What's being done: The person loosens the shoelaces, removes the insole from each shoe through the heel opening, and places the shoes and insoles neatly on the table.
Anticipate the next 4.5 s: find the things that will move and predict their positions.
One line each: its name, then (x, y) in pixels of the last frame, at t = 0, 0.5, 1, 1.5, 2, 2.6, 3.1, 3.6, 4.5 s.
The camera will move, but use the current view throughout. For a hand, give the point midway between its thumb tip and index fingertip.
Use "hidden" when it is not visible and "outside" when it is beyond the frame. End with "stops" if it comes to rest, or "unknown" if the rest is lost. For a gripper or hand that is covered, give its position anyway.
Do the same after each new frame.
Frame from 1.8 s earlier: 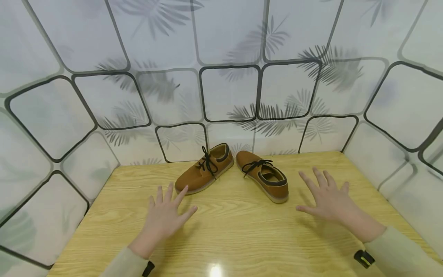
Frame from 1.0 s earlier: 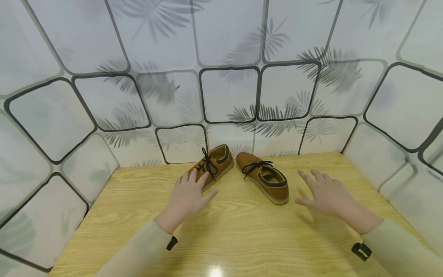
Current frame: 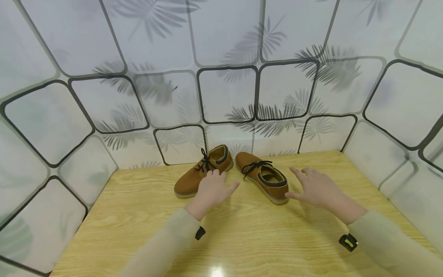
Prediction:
left hand: (232, 177) (240, 174) (238, 172) (240, 170) (240, 167) (241, 164) (237, 160) (238, 163) (240, 163)
right hand: (287, 181) (284, 182) (281, 184) (280, 182) (278, 183) (275, 185) (278, 186) (285, 187) (291, 183)

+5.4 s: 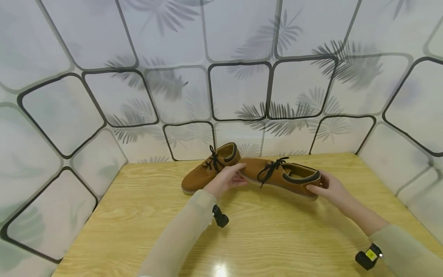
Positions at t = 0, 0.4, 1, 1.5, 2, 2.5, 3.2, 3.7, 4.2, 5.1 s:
brown leather shoe with black laces: (278, 177) (276, 178) (267, 184) (257, 191) (250, 197) (244, 207) (241, 213) stops
left hand: (245, 167) (243, 171) (234, 182) (224, 192) (212, 197) (211, 210) (206, 217) stops
right hand: (305, 181) (305, 179) (299, 184) (292, 187) (285, 195) (280, 202) (275, 209) stops

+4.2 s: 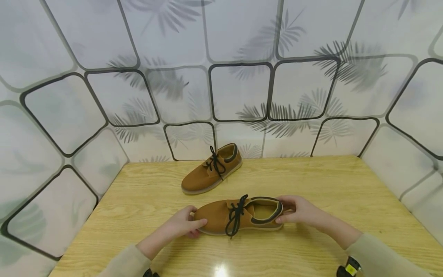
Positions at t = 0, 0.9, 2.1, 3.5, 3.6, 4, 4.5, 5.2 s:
right hand: (273, 211) (273, 209) (273, 210) (276, 208) (276, 207) (275, 202) (272, 196) (264, 193)

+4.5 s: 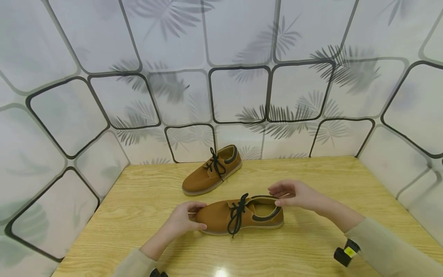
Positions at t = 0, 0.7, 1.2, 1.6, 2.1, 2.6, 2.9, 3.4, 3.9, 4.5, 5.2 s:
right hand: (271, 196) (263, 192) (258, 191) (254, 192) (248, 193) (246, 194) (243, 195) (242, 197) (245, 190) (245, 199) (243, 202)

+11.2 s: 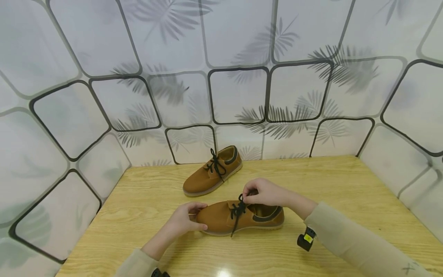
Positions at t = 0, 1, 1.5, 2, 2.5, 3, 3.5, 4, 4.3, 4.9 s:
right hand: (244, 201) (244, 202) (246, 203) (247, 202) (249, 199) (245, 199) (244, 201) (247, 195) (248, 193) (245, 201)

